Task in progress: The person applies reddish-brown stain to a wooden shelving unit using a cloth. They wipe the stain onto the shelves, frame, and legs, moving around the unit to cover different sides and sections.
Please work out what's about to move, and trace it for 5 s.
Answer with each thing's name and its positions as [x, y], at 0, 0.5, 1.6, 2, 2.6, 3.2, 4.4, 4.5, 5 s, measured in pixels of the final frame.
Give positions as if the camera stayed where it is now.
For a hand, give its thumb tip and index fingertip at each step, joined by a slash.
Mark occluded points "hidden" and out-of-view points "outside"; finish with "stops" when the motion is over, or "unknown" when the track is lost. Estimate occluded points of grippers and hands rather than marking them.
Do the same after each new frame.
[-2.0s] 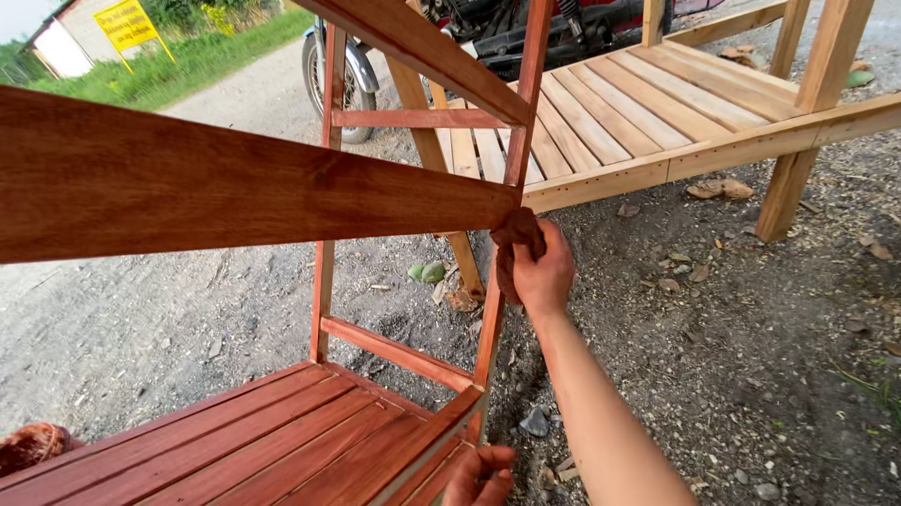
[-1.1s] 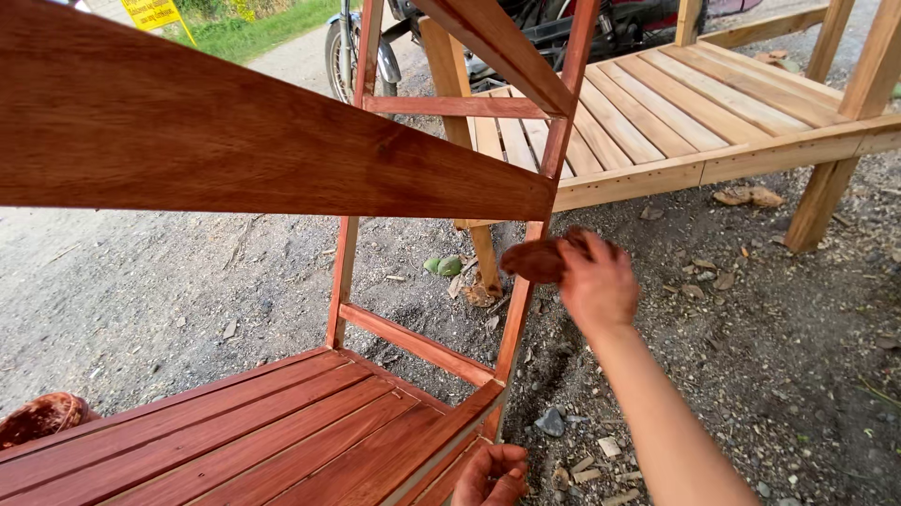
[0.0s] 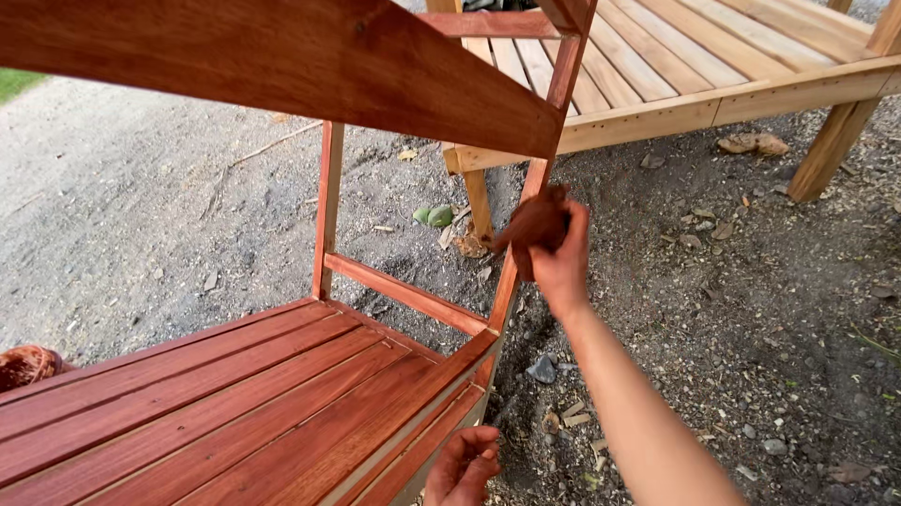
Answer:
brown stain-soaked cloth: [536, 225] [507, 341] [446, 380] [384, 442] outside outside hidden hidden hidden
left hand: [486, 452]/[488, 437] [481, 471]/[484, 450] [416, 503]/[424, 492] outside outside outside outside outside unknown
right hand: [530, 244]/[557, 206] [508, 343]/[516, 313] [449, 394]/[464, 355] [382, 470]/[403, 417] outside outside/[375, 460] unknown

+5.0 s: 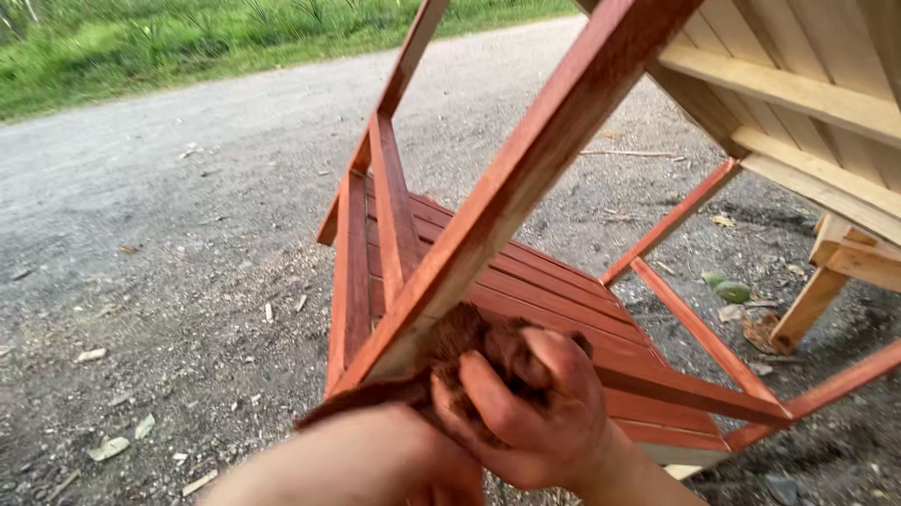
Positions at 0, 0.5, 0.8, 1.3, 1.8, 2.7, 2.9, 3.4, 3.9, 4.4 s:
brown stain-soaked cloth: [467, 349] [550, 199] [429, 348] [432, 369] [408, 377] [372, 429] [426, 487] [441, 468] [414, 447] [572, 440]
left hand: [476, 505]/[464, 505] [399, 269]/[434, 244] [375, 274]/[439, 257] [354, 287]/[428, 262] [305, 273]/[354, 269] [342, 327]/[379, 333] [365, 355]/[381, 355] [382, 325]/[387, 335] [384, 311]/[393, 321] outside
right hand: [476, 392]/[455, 382] [497, 261]/[527, 206] [477, 359]/[470, 349] [421, 410]/[410, 405] [380, 426]/[385, 400] [383, 472]/[369, 447] outside/[405, 503] [465, 493]/[452, 481] [416, 490]/[418, 481] [527, 493]/[525, 485]

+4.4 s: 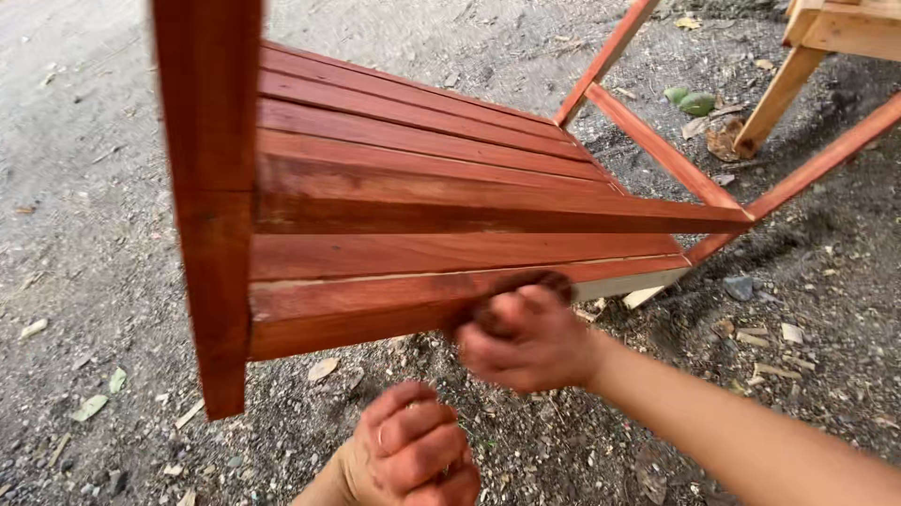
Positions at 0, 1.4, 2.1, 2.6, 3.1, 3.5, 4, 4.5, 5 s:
brown stain-soaked cloth: [514, 295] [669, 301] [570, 315] [550, 320] [619, 304] [559, 318] [614, 307] [660, 298] [740, 301]
left hand: [462, 433]/[468, 467] [505, 329]/[541, 293] [536, 305]/[576, 271] [544, 313]/[584, 281] [552, 308]/[593, 278] [556, 296]/[592, 267] [563, 297]/[605, 258] [571, 341]/[615, 311] [689, 287]/[683, 287]
right hand: [473, 358]/[469, 352] [671, 317]/[650, 312] [551, 342]/[562, 331] [514, 368]/[521, 337] [603, 321]/[593, 322] [542, 342]/[551, 348] [515, 367]/[509, 346] [669, 314]/[661, 307] [751, 320]/[754, 274]

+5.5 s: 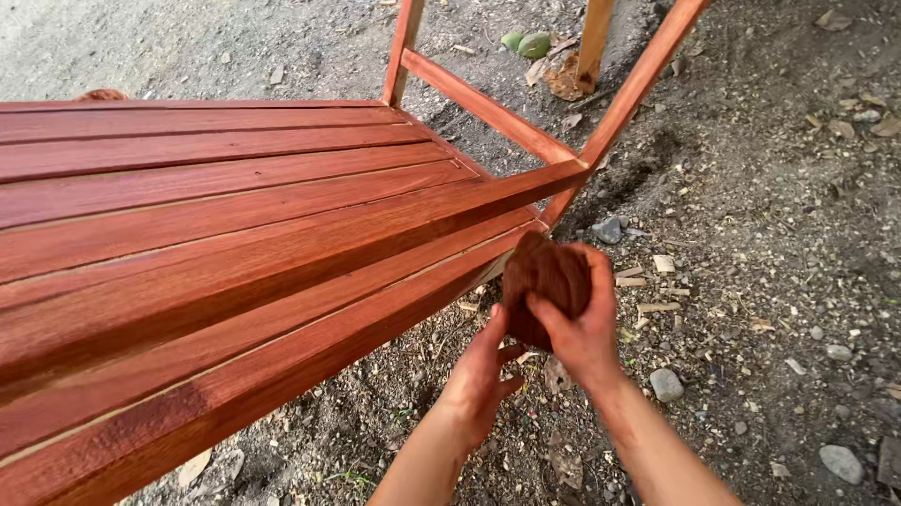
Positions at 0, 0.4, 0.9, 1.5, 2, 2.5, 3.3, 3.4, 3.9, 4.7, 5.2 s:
brown stain-soaked cloth: [543, 285] [504, 281] [544, 256] [539, 262] [550, 253] [567, 232] [554, 236] [549, 245] [552, 173] outside [422, 236]
left hand: [496, 310]/[519, 310] [466, 354]/[474, 338] [434, 336]/[450, 319] [459, 321]/[474, 303] [491, 325]/[509, 307] [500, 319]/[515, 303] [522, 318]/[537, 293] [521, 322]/[537, 299] [511, 322]/[526, 294] [406, 315]/[388, 270] [414, 332]/[377, 264]
right hand: [535, 301]/[567, 250] [469, 296]/[493, 285] [545, 233]/[575, 234] [548, 245]/[565, 242] [566, 237]/[574, 234] [586, 201]/[593, 201] [542, 221]/[554, 205] [542, 226]/[555, 211] [560, 158]/[569, 126] outside [428, 275]/[404, 255]

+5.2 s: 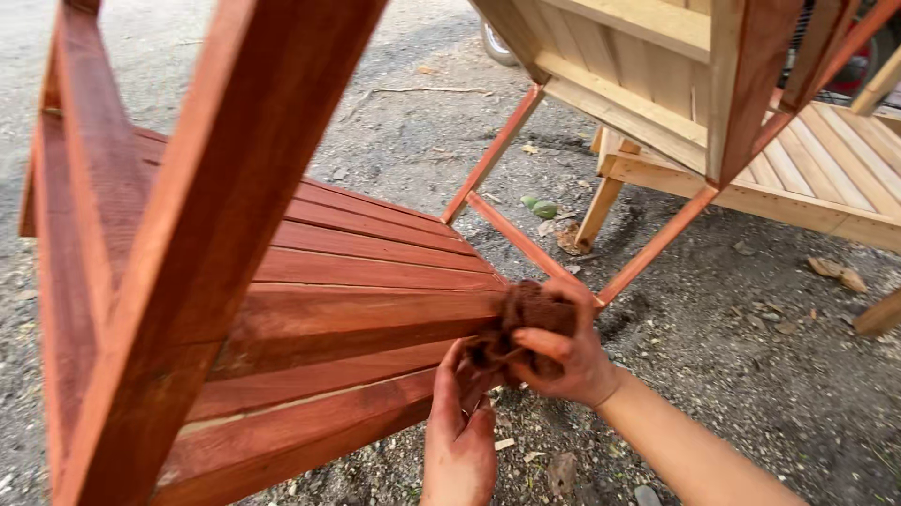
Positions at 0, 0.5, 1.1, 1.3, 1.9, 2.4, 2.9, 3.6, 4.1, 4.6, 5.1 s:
brown stain-soaked cloth: [524, 326] [487, 317] [447, 297] [397, 284] [438, 279] [383, 326] [545, 308] [600, 311] [635, 275] [609, 291] [592, 421]
left hand: [486, 405]/[457, 342] [349, 366]/[392, 319] [329, 368]/[364, 310] [340, 404]/[356, 323] [302, 369]/[369, 299] [287, 386]/[325, 340] [346, 367]/[359, 364] [503, 380]/[497, 370] [556, 405]/[556, 365] [565, 415]/[565, 372] [543, 446]/[541, 429]
right hand: [509, 358]/[522, 335] [466, 354]/[464, 330] [410, 337]/[413, 290] [335, 343]/[356, 301] [387, 319]/[398, 291] [349, 355]/[332, 377] [532, 341]/[538, 331] [588, 325]/[593, 307] [626, 281]/[624, 271] [598, 312]/[595, 300] [580, 389]/[574, 374]

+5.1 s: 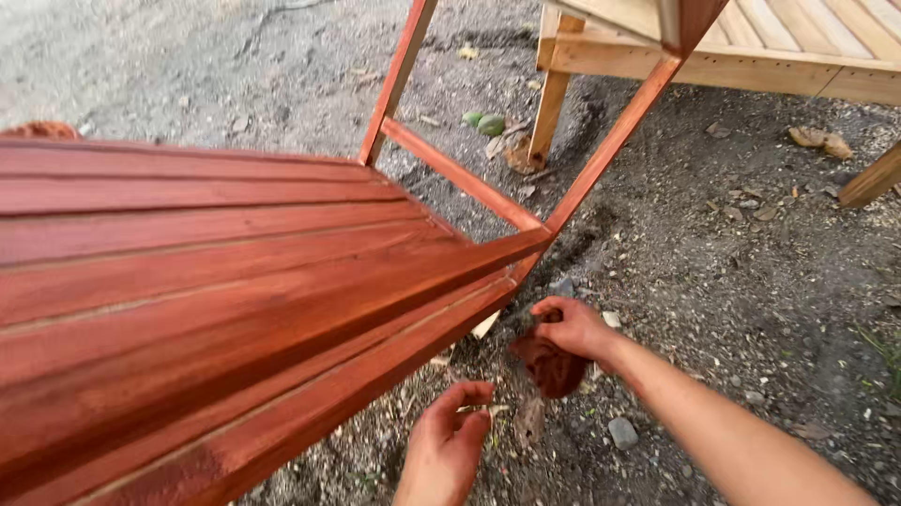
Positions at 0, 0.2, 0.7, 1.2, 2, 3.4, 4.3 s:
brown stain-soaked cloth: [552, 360] [504, 398] [485, 401] [499, 408] [528, 392] [477, 364] [477, 369]
left hand: [485, 413]/[486, 389] [453, 382]/[502, 403] [434, 378]/[506, 365] [453, 390]/[501, 366] [475, 394]/[503, 376] [471, 345]/[474, 344] [474, 362]/[480, 359]
right hand: [534, 328]/[529, 311] [491, 356]/[490, 337] [532, 368]/[506, 347] [577, 325]/[571, 332] [612, 319]/[598, 321] [491, 333]/[490, 298] [496, 343]/[487, 338]

